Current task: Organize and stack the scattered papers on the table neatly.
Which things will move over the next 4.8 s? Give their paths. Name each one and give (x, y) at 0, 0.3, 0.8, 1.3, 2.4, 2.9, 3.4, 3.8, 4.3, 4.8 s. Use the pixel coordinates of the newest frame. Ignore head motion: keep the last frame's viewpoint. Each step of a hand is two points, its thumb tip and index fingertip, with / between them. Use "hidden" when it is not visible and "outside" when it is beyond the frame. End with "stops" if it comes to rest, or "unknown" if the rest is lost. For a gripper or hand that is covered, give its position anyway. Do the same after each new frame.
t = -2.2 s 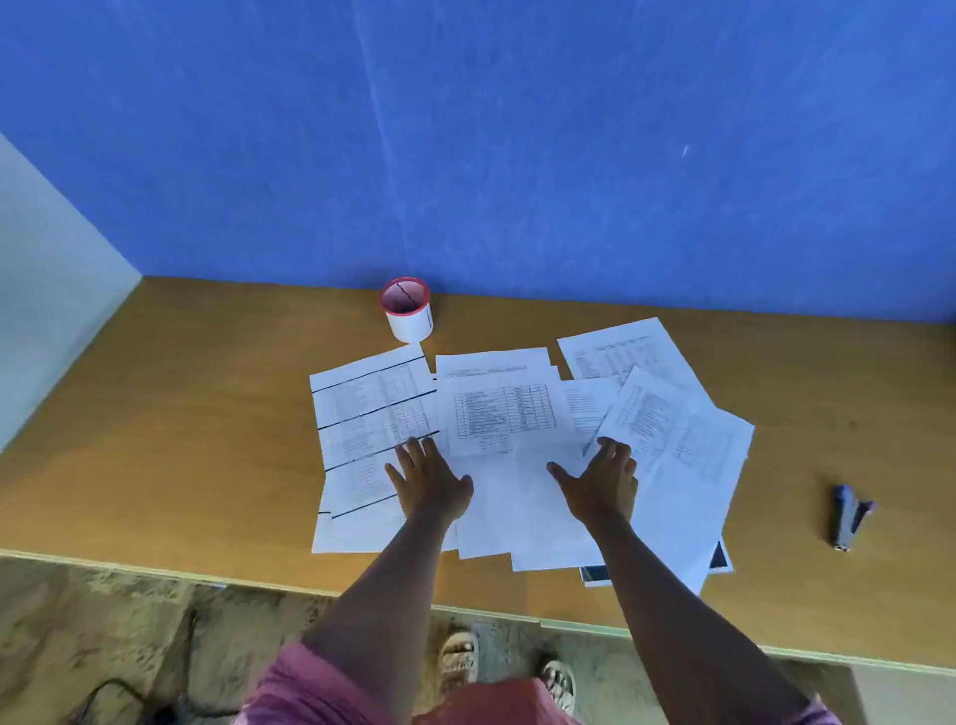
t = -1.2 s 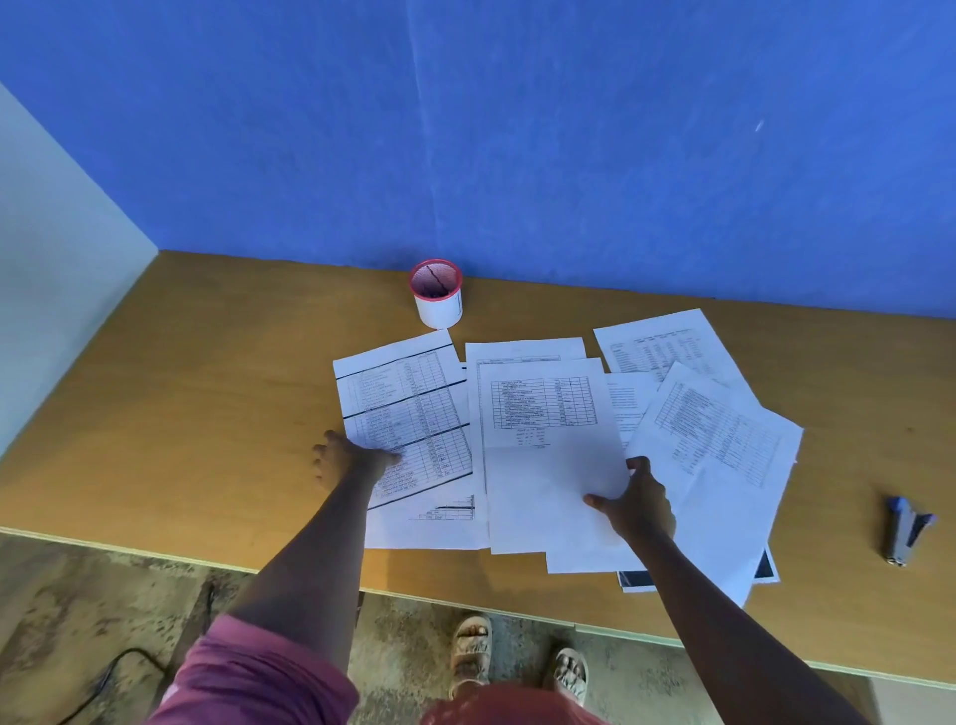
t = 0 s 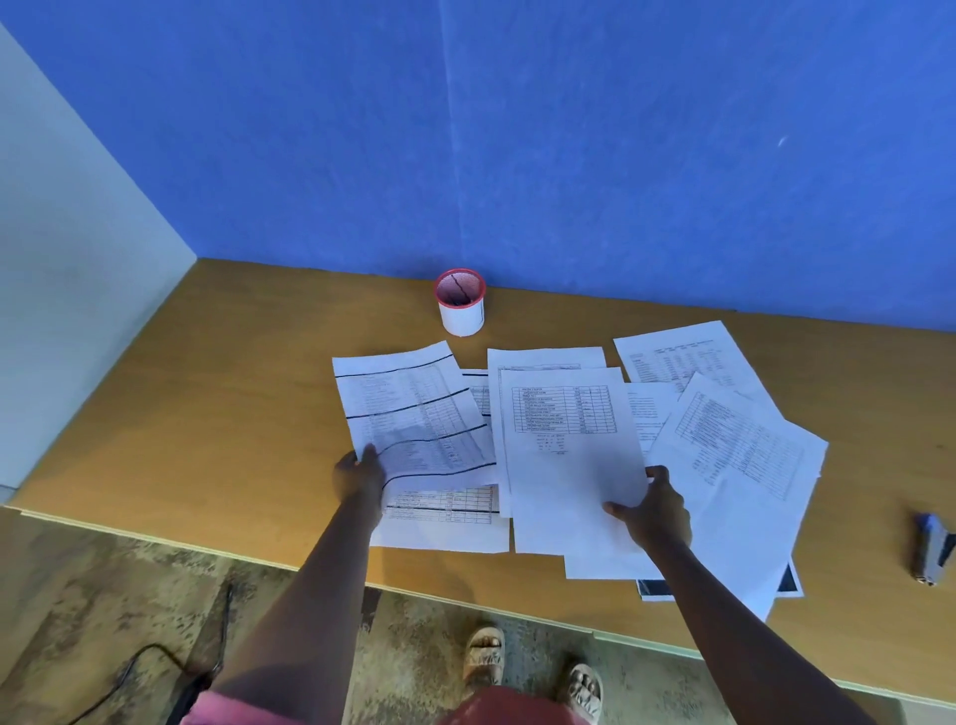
printed sheet with black lines: (417, 420) (407, 412) (558, 474) (590, 459) (557, 442) (583, 355) (591, 381) (593, 395) (600, 393) (554, 367)
sheet with printed table: (575, 459) (573, 459) (623, 432) (596, 365) hidden hidden hidden hidden hidden hidden
left hand: (369, 448)/(377, 454) (370, 450)/(380, 455) (495, 462)/(494, 466) (513, 444)/(514, 453) (535, 425)/(524, 423) (548, 363)/(546, 354) (566, 371)/(545, 348) (565, 382)/(541, 373) (575, 409)/(560, 387) (542, 379)/(523, 363)
right hand: (604, 502)/(644, 477) (604, 504)/(642, 479) (643, 451)/(637, 482) (631, 464)/(647, 451) (580, 426)/(595, 422) (605, 372)/(618, 355) (610, 384)/(626, 369) (607, 412)/(623, 390) (608, 420)/(631, 395) (718, 485)/(796, 500)

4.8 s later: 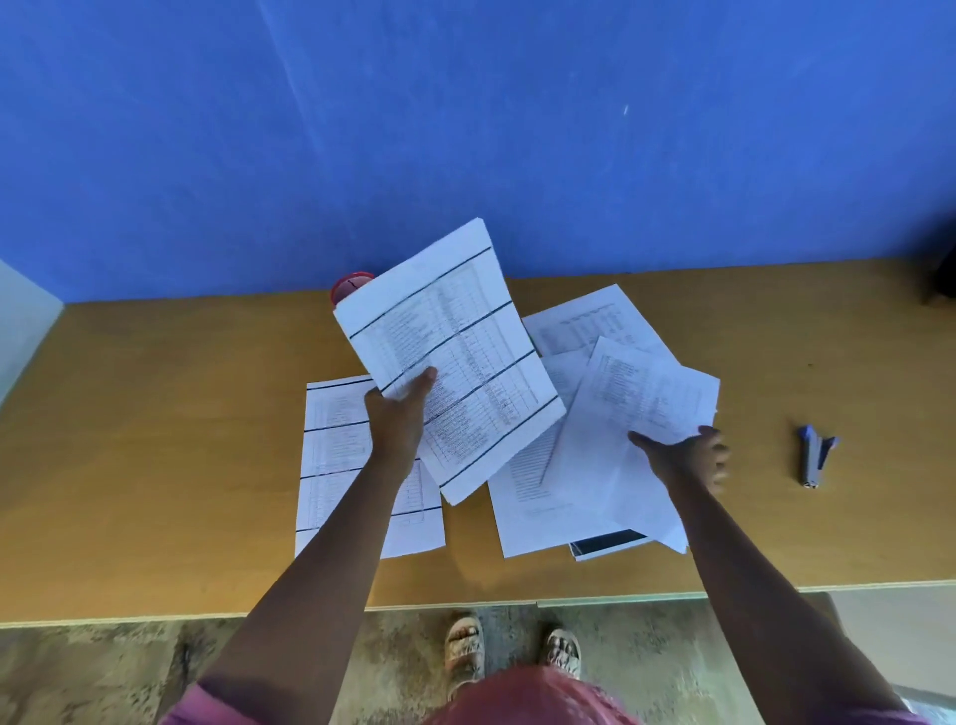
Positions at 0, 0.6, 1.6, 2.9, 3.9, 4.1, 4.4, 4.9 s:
printed sheet with black lines: (447, 359) (403, 372) (395, 406) (440, 484) hidden hidden hidden hidden
sheet with printed table: (630, 437) (633, 437) (542, 455) (527, 438) (464, 435) (473, 386) (486, 379) (485, 387)
left hand: (440, 372)/(420, 360) (396, 381)/(371, 379) (385, 412)/(365, 403) (444, 456)/(437, 453) (440, 428)/(436, 409) (449, 397)/(442, 383) (453, 384)/(445, 367) (461, 402)/(447, 388)
right hand: (628, 440)/(696, 439) (659, 455)/(704, 448) (579, 452)/(604, 438) (586, 420)/(588, 409) (502, 426)/(508, 407) (507, 392)/(513, 378) (512, 382)/(525, 361) (512, 410)/(527, 392)

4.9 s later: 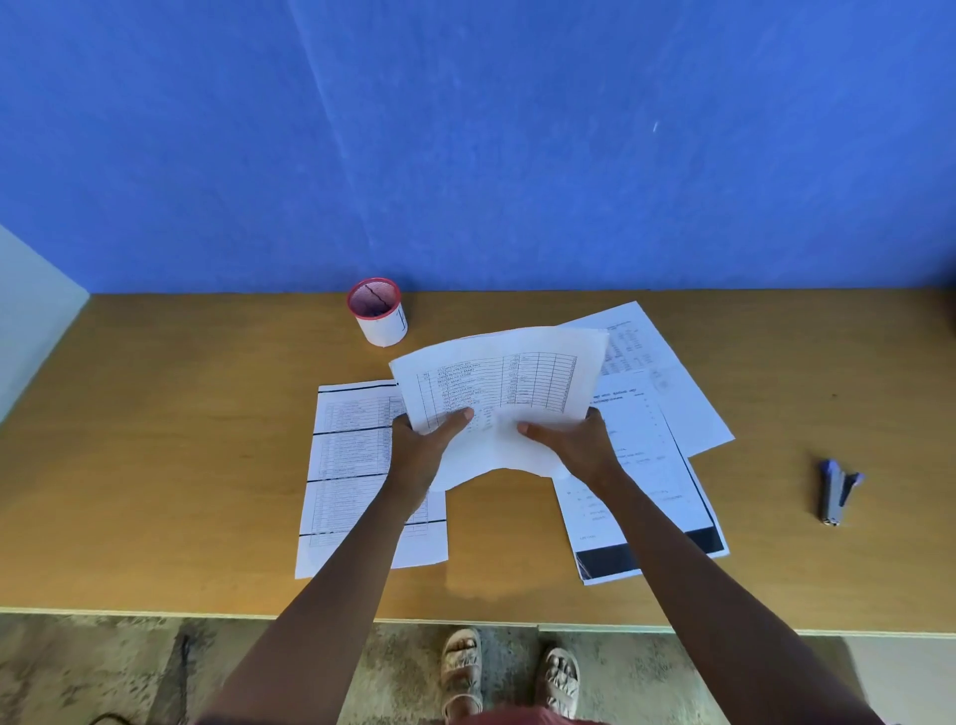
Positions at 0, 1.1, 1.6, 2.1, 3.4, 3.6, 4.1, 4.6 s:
sheet with printed table: (497, 402) (471, 409) (487, 409) (484, 397) (493, 468) (489, 476) (455, 495) hidden
papers with black band: (638, 475) (634, 469) (637, 408) (631, 384) (635, 371) (631, 381) (549, 438) (504, 475)
left hand: (472, 416)/(459, 400) (455, 425)/(438, 409) (472, 420)/(455, 405) (471, 410)/(450, 396) (468, 465)/(456, 454) (466, 473)/(455, 461) (453, 448)/(446, 451) (475, 466)/(466, 455)
right hand: (523, 426)/(539, 409) (628, 478)/(692, 448) (664, 394)/(679, 397) (643, 385)/(680, 369) (672, 399)/(671, 398) (678, 405)/(678, 401) (601, 438)/(604, 425) (547, 461)/(547, 434)

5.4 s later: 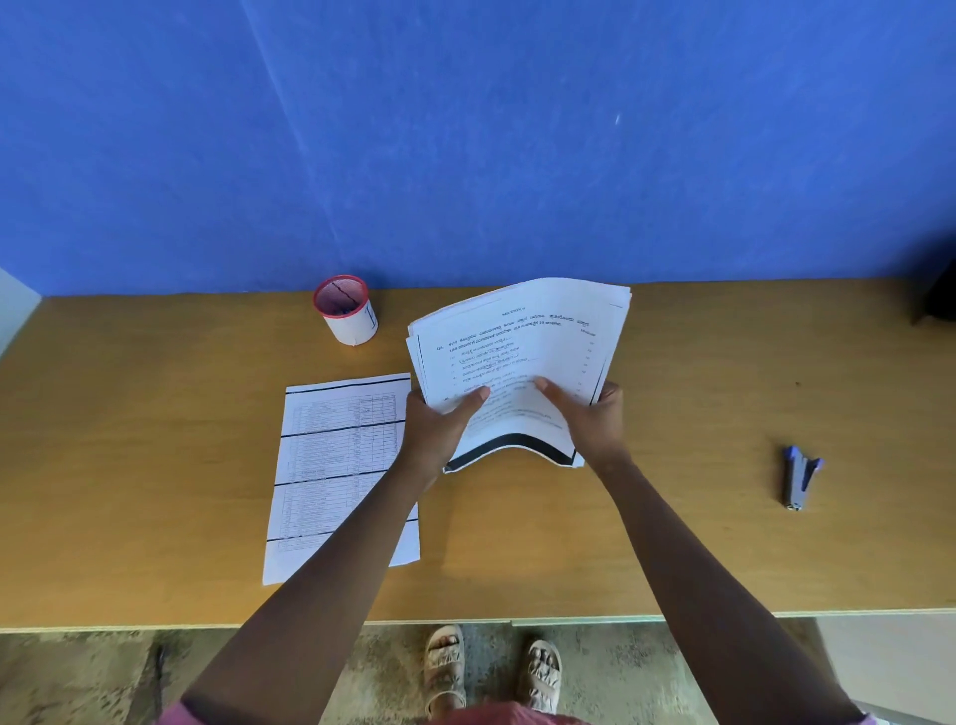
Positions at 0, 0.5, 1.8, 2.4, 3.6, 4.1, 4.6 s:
printed sheet with black lines: (344, 475) (344, 475) (344, 475) (344, 475) (344, 475) (337, 467) (345, 435)
papers with black band: (515, 374) (523, 395) (522, 396) (517, 400) (495, 471) stops
left hand: (488, 392)/(466, 372) (495, 384)/(475, 370) (492, 375)/(476, 362) (496, 404)/(473, 384) (357, 460)/(344, 457) (331, 479)/(246, 494) (319, 460)/(326, 465)
right hand: (540, 385)/(546, 381) (548, 383)/(554, 365) (548, 388)/(556, 370) (538, 412)/(548, 394) (523, 460)/(535, 455) stops

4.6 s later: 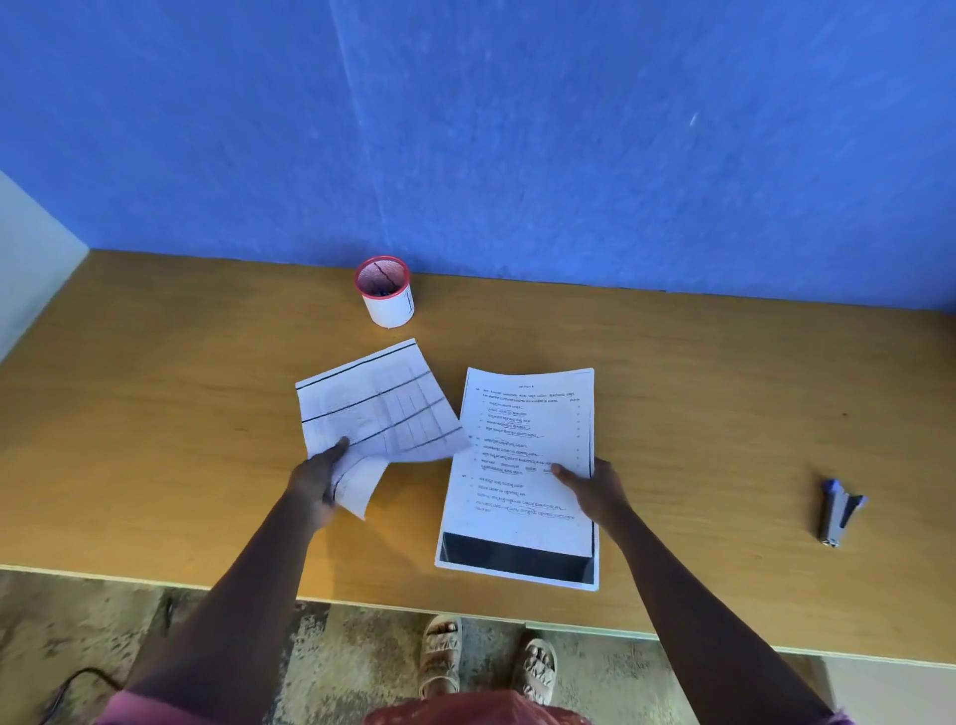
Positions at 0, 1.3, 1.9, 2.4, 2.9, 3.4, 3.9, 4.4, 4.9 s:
printed sheet with black lines: (379, 420) (523, 484) (549, 405) (568, 381) (564, 413) (570, 413) (569, 419) (572, 421) (575, 458)
left hand: (348, 441)/(353, 445) (492, 479)/(455, 441) (521, 392)/(512, 381) (528, 387)/(517, 369) (532, 379)/(519, 365) (537, 383)/(523, 370) (542, 390)/(526, 372) (543, 406)/(529, 384) (547, 405)/(538, 394)
right hand: (553, 468)/(563, 461) (549, 469)/(558, 454) (566, 407)/(577, 394) (576, 393)/(591, 374) (582, 396)/(593, 373) (581, 406)/(594, 378) (580, 419)/(594, 388) (577, 432)/(593, 401) (582, 444)/(598, 427)

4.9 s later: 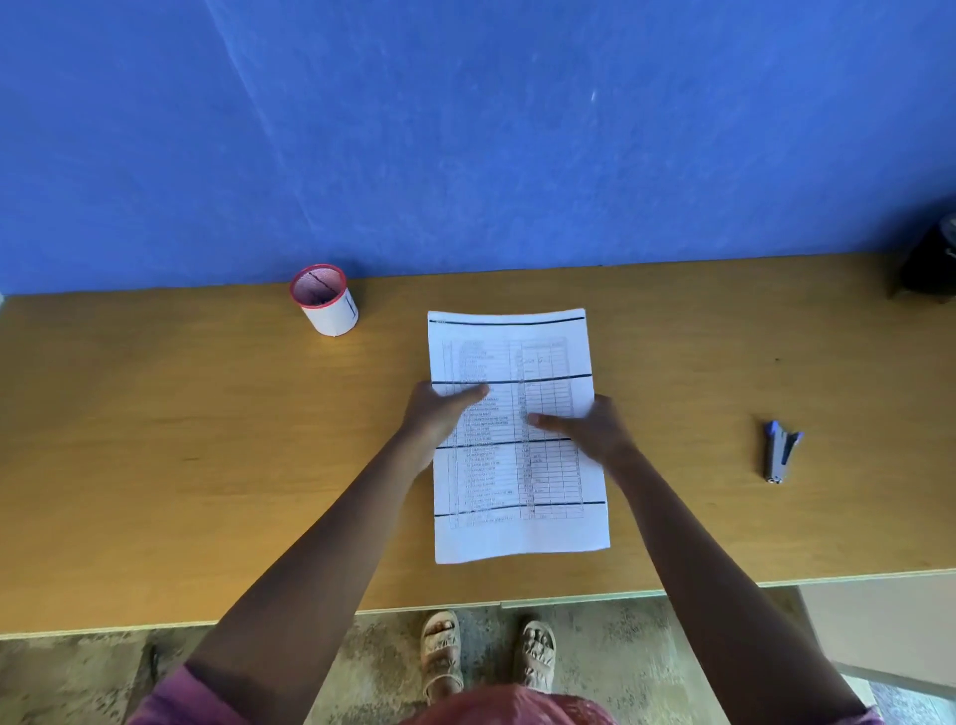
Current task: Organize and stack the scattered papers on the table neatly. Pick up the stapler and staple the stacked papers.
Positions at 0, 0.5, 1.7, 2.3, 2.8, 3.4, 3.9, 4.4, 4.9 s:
printed sheet with black lines: (515, 433) (523, 465) (518, 471) (503, 475) (501, 479) (496, 479) stops
blue and silver stapler: (778, 451) (778, 451) (725, 404) (540, 382) (485, 355) (466, 375) (443, 368) (435, 370) (435, 378)
left hand: (489, 388)/(481, 378) (505, 418)/(489, 418) (493, 430)/(461, 445) (482, 431)/(475, 431) (475, 436)/(472, 436) (472, 439)/(459, 450) stops
right hand: (529, 421)/(545, 402) (593, 446)/(603, 433) (705, 419)/(736, 408) (548, 358)/(515, 367) (474, 374)/(483, 360) (467, 403)/(472, 374) (453, 404)/(455, 373) (452, 402)/(463, 375) (446, 397)/(455, 381)

